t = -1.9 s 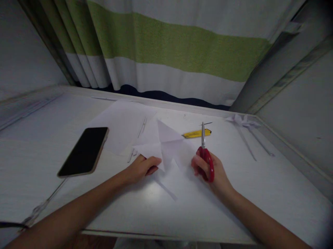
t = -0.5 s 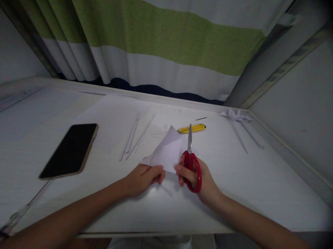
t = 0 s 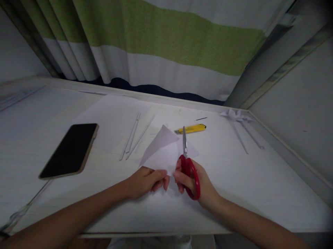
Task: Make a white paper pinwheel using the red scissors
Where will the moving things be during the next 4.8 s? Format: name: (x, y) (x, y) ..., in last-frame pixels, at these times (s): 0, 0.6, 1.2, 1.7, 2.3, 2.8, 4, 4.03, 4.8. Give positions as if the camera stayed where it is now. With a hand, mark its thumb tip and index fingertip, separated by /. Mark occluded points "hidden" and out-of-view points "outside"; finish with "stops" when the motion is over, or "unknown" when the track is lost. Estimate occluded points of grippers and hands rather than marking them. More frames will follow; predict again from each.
red-handled scissors: (186, 159) (175, 176) (177, 178) (177, 178) (177, 178) stops
creased white paper square: (161, 149) (135, 134) (141, 137) (144, 139) (143, 139) (143, 139) (143, 136) (143, 136) (145, 139)
left hand: (166, 170)/(164, 190) (150, 153)/(158, 169) (155, 157)/(158, 175) (155, 159)/(158, 178) (156, 159)/(159, 177) (156, 159)/(158, 177) (154, 155)/(157, 178) (154, 155)/(157, 178) (156, 156)/(154, 181)
right hand: (174, 172)/(178, 170) (174, 185)/(174, 195) (175, 184)/(178, 194) (175, 184)/(178, 195) (175, 183)/(181, 195) (176, 183)/(182, 195) (173, 182)/(178, 195) stops

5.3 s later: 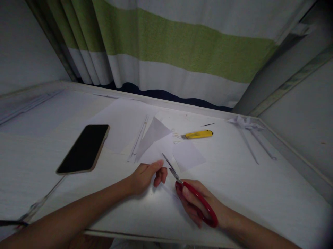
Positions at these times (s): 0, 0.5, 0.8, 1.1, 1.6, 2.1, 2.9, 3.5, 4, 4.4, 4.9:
creased white paper square: (154, 142) (153, 142) (153, 143) (154, 145) (154, 146) (155, 148) (155, 148) (155, 148) (157, 150) (157, 150) (159, 152)
left hand: (164, 160)/(162, 184) (159, 157)/(159, 178) (157, 154)/(155, 177) (159, 156)/(154, 181) (159, 157)/(153, 181) (160, 160)/(150, 183) (162, 160)/(151, 183) (162, 160)/(151, 183) (164, 163)/(152, 184) (163, 164)/(151, 184) (164, 166)/(152, 187)
right hand: (181, 188)/(184, 201) (176, 193)/(183, 200) (177, 194)/(183, 200) (181, 191)/(184, 201) stops

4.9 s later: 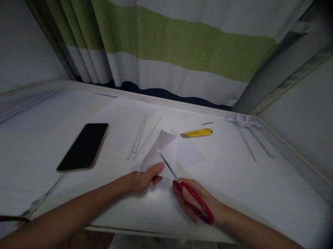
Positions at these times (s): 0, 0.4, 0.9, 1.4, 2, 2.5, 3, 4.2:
red-handled scissors: (180, 183) (180, 182) (180, 183) (188, 170) (202, 154) (201, 158) (195, 163) (180, 178)
creased white paper square: (158, 150) (158, 150) (158, 150) (155, 141) (176, 154) (177, 150) (171, 157) (156, 138)
left hand: (163, 164)/(151, 184) (163, 164)/(150, 183) (163, 163)/(150, 183) (159, 154)/(150, 172) (169, 175)/(154, 189) (172, 165)/(165, 188) (174, 174)/(163, 191) (159, 152)/(162, 171)
right hand: (181, 188)/(181, 201) (180, 188)/(180, 201) (179, 188)/(180, 202) (180, 183)/(187, 185) (188, 162)/(195, 163) (187, 164)/(190, 167) (180, 172)/(185, 174) (175, 186)/(177, 194)

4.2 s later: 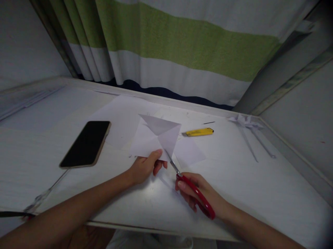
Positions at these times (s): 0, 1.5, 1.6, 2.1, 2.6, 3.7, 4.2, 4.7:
right hand: (176, 183)/(179, 191) (181, 180)/(184, 196) (181, 180)/(185, 197) (182, 179)/(187, 199) (181, 180)/(187, 203) (181, 180)/(185, 196) (181, 181)/(189, 201) (181, 181)/(183, 193)

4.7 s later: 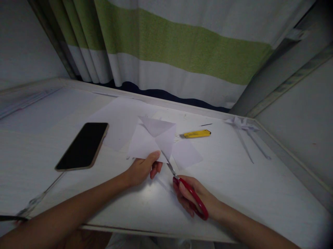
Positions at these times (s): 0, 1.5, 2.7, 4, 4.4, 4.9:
creased white paper square: (155, 138) (160, 145) stops
left hand: (159, 152)/(156, 174) (163, 159)/(156, 183) (165, 162)/(156, 185) stops

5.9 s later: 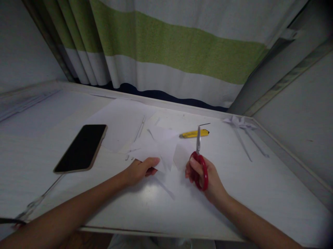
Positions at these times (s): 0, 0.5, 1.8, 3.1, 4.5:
red-handled scissors: (198, 156) (191, 154) hidden (178, 180) (180, 178)
creased white paper square: (157, 144) (164, 167) (150, 138) stops
left hand: (157, 159)/(151, 173) (156, 184)/(152, 185) (157, 152)/(162, 170) (159, 154)/(156, 176) (159, 154)/(155, 176)
right hand: (189, 160)/(190, 166) (183, 165)/(183, 165) unknown

